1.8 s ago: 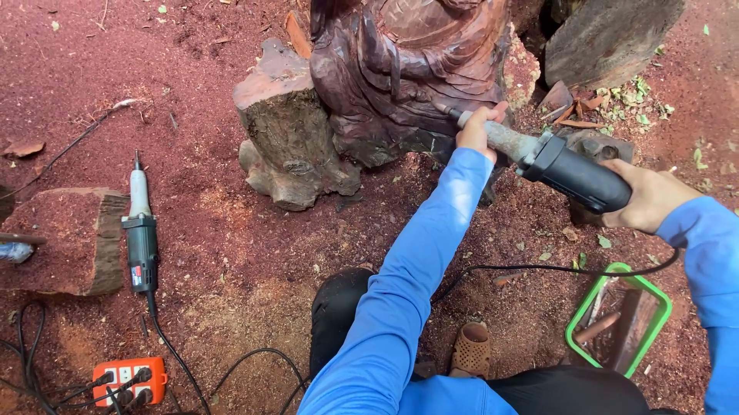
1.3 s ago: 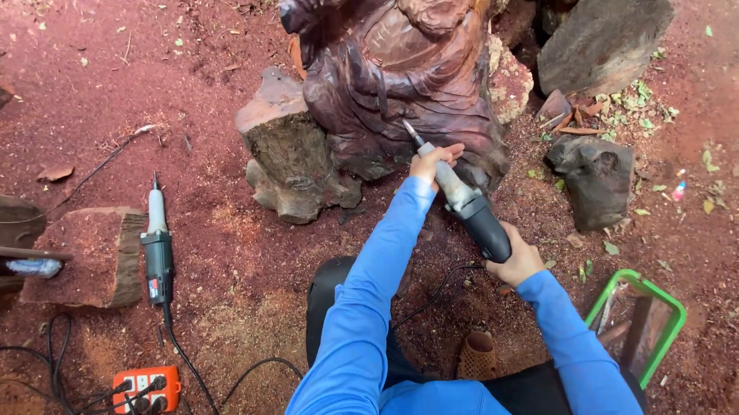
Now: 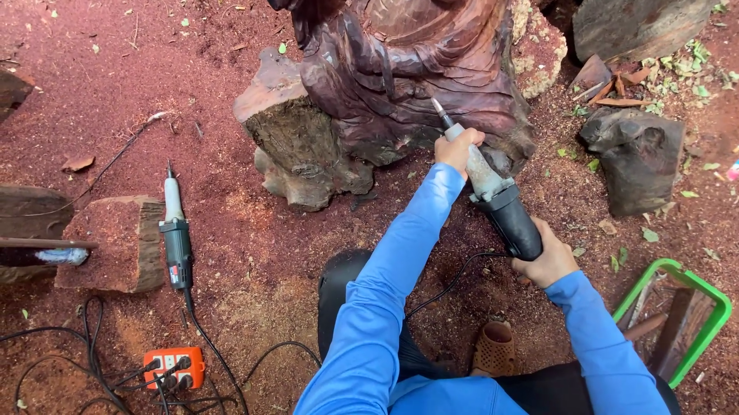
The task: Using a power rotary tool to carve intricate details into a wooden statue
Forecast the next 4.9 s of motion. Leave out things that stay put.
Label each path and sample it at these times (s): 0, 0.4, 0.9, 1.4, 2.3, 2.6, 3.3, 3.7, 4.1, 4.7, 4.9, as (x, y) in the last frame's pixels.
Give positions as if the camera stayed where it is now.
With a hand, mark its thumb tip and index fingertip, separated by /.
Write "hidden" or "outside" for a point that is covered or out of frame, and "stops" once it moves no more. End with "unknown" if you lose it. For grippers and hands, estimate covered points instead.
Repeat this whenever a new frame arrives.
black and silver rotary carving tool: (493, 191) (493, 184) (489, 182) (488, 183) (501, 185) (491, 175) (502, 178) (506, 177) (518, 188) (438, 194) (433, 189)
left hand: (481, 137)/(474, 142) (483, 135)/(473, 138) (479, 127)/(471, 130) (478, 129)/(471, 131) (489, 131)/(484, 131) (485, 112)/(477, 117) (492, 117)/(483, 121) (491, 118)/(480, 122) (501, 132)/(497, 131) (443, 145)/(438, 143) (433, 138)/(431, 134)
right hand: (504, 263)/(518, 221) (492, 261)/(513, 213) (494, 257)/(518, 207) (489, 255)/(513, 209) (503, 264)/(526, 217) (502, 248)/(523, 200) (516, 253)/(536, 208) (524, 252)/(542, 204) (537, 263)/(553, 216) (437, 259)/(460, 222) (440, 249)/(458, 212)

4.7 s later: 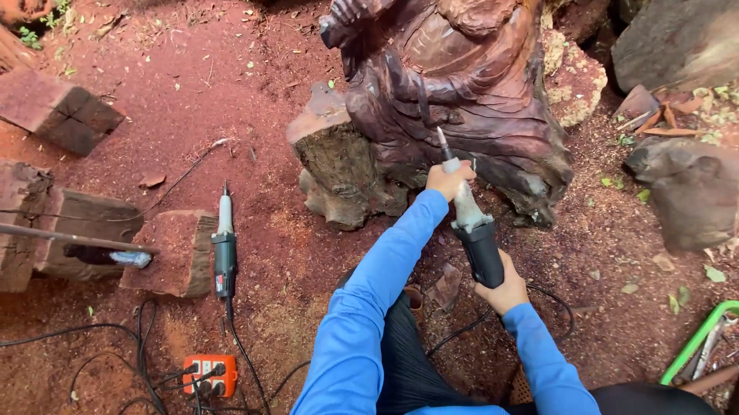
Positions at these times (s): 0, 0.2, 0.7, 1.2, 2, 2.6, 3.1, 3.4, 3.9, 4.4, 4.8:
black and silver rotary carving tool: (471, 219) (466, 214) (461, 204) (469, 210) (473, 212) (474, 214) (477, 219) (485, 224) (474, 223) (457, 216) (469, 223)
left hand: (476, 172)/(472, 170) (467, 165)/(465, 162) (465, 157)/(463, 156) (470, 165)/(464, 167) (474, 166)/(468, 170) (477, 169)/(472, 172) (479, 175)/(474, 179) (495, 176)/(488, 179) (484, 181)/(479, 183) (465, 175)/(458, 175) (480, 182)/(475, 181)
right hand: (468, 284)/(494, 249) (473, 274)/(492, 239) (465, 259)/(485, 223) (469, 263)/(490, 230) (470, 268)/(492, 235) (464, 273)/(489, 240) (465, 280)/(491, 248) (467, 285)/(493, 256) (457, 282)/(481, 253) (448, 274)/(470, 243) (455, 281)/(478, 251)

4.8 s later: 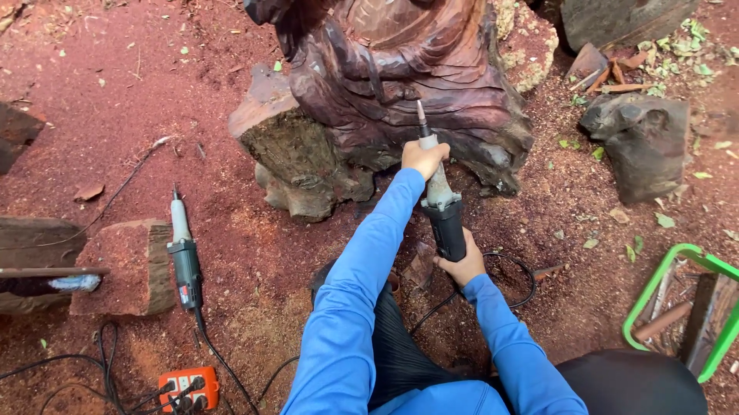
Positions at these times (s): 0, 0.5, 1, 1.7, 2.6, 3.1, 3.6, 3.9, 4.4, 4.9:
black and silver rotary carving tool: (440, 198) (479, 207) (466, 201) (497, 204) (481, 197) (474, 192) (482, 192) (500, 198) (517, 203) (508, 202)
left hand: (447, 156)/(442, 155) (501, 158)/(487, 155) (474, 154)/(474, 152) (517, 155)/(498, 151) (483, 146)/(484, 142) (471, 142)/(473, 138) (482, 141)/(483, 144) (505, 144)/(505, 145) (527, 148)/(521, 153) (514, 146)/(506, 149)
right hand: (433, 258)/(452, 225) (461, 270)/(478, 245) (460, 268)/(479, 235) (480, 276)/(490, 251) (481, 270)/(503, 233) (479, 263)/(498, 224) (482, 263)/(503, 227) (495, 273)/(517, 237) (508, 280)/(527, 247) (504, 276)/(529, 240)

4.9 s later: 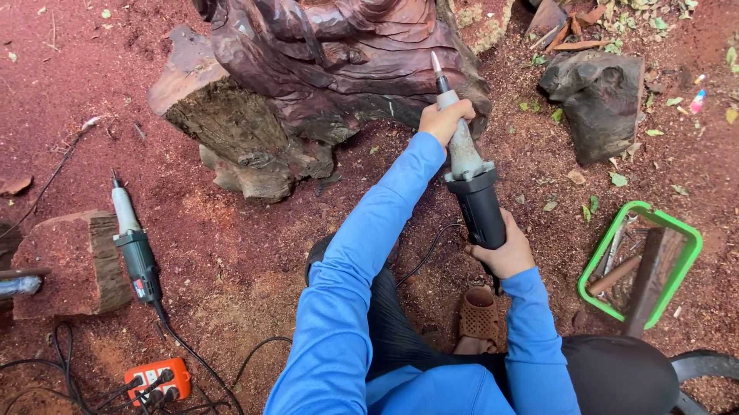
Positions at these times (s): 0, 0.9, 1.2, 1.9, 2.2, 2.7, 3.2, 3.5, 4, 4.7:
black and silver rotary carving tool: (469, 172) (441, 172) (454, 174) (395, 179) (367, 166) (374, 161) (396, 172) (384, 167) (383, 166) (390, 166)
left hand: (473, 113)/(466, 116) (446, 119)/(441, 120) (468, 126)/(461, 127) (399, 131)/(392, 123) (359, 118)/(355, 115) (367, 112)/(361, 115) (404, 130)/(392, 125) (384, 124)/(375, 121) (383, 122)/(377, 122) (396, 125)/(388, 122)
right hand: (466, 247)/(490, 210) (437, 240)/(456, 205) (442, 245)/(456, 215) (391, 235)/(414, 200) (373, 217)/(390, 183) (378, 211)/(394, 182) (389, 219)/(407, 195) (385, 213)/(400, 191) stops

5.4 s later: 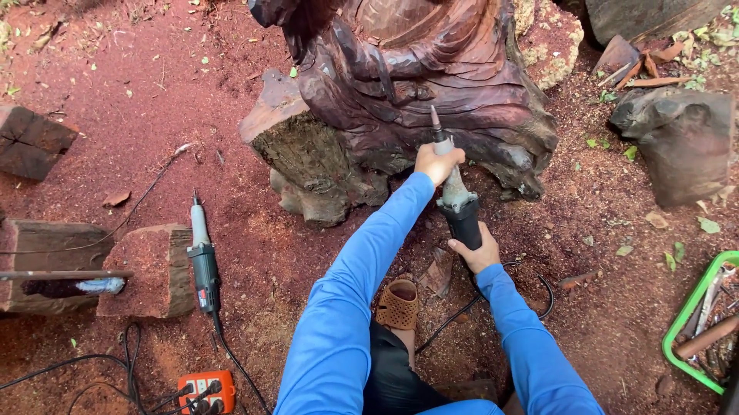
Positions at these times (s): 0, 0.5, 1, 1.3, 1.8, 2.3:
black and silver rotary carving tool: (456, 197) (466, 202) (473, 204) (480, 203) (492, 206) (505, 208)
left hand: (465, 159)/(457, 156) (483, 162)/(473, 160) (487, 161)/(479, 159) (499, 161)/(491, 159) (508, 162)/(501, 160) (523, 158)/(510, 163)
right hand: (447, 240)/(465, 225) (451, 245)/(469, 233) (460, 249)/(479, 240) (462, 251)/(480, 243) (479, 255)/(499, 242) (494, 259)/(511, 248)

